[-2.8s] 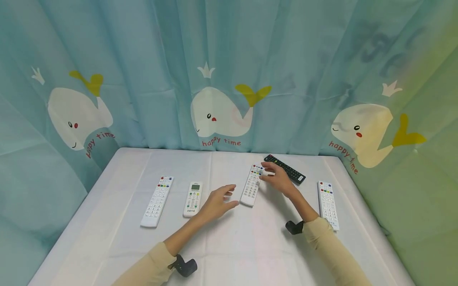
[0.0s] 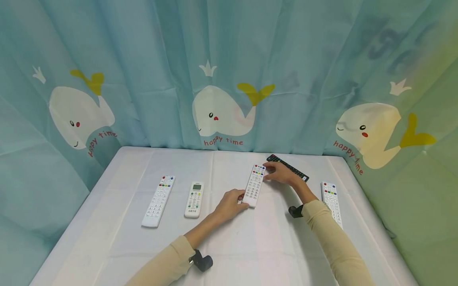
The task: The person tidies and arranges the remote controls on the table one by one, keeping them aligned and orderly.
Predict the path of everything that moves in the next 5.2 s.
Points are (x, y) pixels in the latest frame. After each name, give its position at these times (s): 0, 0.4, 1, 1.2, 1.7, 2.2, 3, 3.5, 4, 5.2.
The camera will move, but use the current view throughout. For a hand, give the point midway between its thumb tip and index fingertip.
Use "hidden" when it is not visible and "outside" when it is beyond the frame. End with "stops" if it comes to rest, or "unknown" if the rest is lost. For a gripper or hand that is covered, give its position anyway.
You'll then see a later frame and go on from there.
white remote with colored buttons: (254, 186) (254, 186) (250, 185) (249, 185) (244, 186) (239, 189) (232, 195) (227, 198) (225, 200) (224, 202)
left hand: (247, 199) (247, 199) (244, 200) (242, 201) (239, 204) (234, 208) (228, 215) (223, 218) (221, 219) (220, 221)
right hand: (263, 172) (262, 172) (259, 170) (257, 170) (252, 170) (246, 172) (237, 177) (233, 179) (231, 182) (230, 184)

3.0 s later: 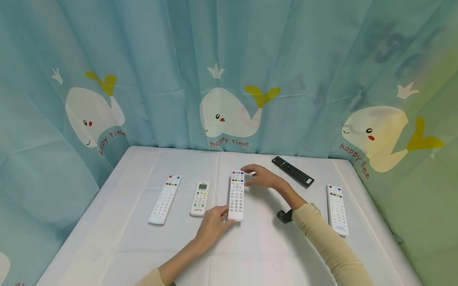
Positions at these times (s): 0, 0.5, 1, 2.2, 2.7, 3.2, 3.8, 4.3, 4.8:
white remote with colored buttons: (237, 195) (233, 198) (230, 200) stops
left hand: (233, 214) (228, 217) (226, 218) (225, 220) (225, 220) (225, 220) (224, 217) (231, 203) (245, 192)
right hand: (242, 177) (238, 180) (236, 182) (235, 184) (235, 184) (235, 184) (237, 183) (244, 179) (256, 176)

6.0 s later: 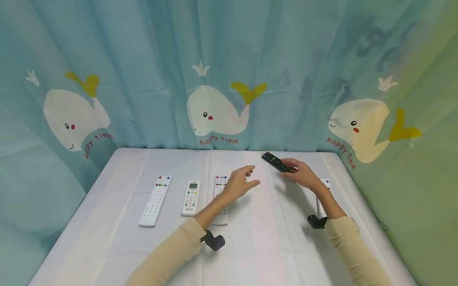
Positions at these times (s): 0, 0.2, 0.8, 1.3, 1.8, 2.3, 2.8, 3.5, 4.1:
left hand: (257, 174) (262, 175) (275, 175) (282, 175) (285, 177) (286, 177) (287, 176) (284, 174) (282, 175)
right hand: (282, 167) (287, 167) (292, 167) (292, 167) (293, 168) (292, 170) (292, 172) stops

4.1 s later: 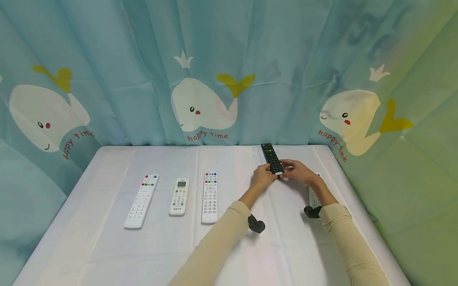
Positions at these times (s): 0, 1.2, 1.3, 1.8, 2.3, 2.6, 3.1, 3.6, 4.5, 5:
black remote: (273, 159) (270, 158) (269, 158) (267, 158) (264, 160) (261, 162) (257, 166) (254, 172) (251, 185) (248, 190)
left hand: (273, 171) (268, 169) (267, 168) (265, 169) (261, 171) (259, 173) (254, 178) (251, 185) (248, 199) (246, 204)
right hand: (280, 169) (275, 168) (275, 168) (272, 168) (269, 171) (267, 172) (263, 176) (260, 184) (257, 198) (254, 204)

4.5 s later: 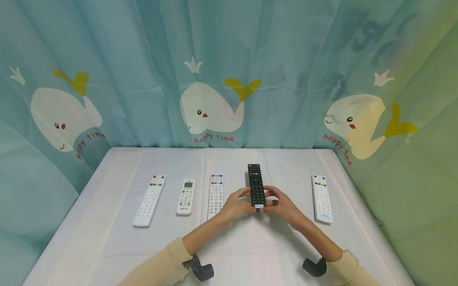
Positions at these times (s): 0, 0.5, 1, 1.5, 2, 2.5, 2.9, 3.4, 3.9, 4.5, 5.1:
black remote: (256, 186) (254, 191) (251, 196) (250, 197) stops
left hand: (253, 200) (251, 205) (249, 209) (247, 211) (247, 212) (247, 212) (248, 211) (246, 205) (253, 194) (272, 196) (291, 200)
right hand: (262, 199) (259, 205) (257, 209) (256, 211) (256, 212) (256, 212) (256, 212) (256, 210) (264, 201) (282, 187) (303, 179)

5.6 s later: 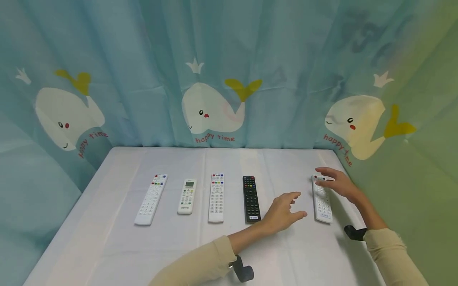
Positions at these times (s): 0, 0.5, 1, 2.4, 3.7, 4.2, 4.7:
white remote with blue lettering: (322, 199) (322, 199) (322, 199) (322, 198) (320, 196) (315, 193) (307, 189)
left hand: (305, 204) (310, 209) (317, 213) (320, 217) (316, 215) (311, 210) (305, 207)
right hand: (317, 176) (323, 179) (326, 179) (325, 181) (323, 180) (318, 176) (311, 173)

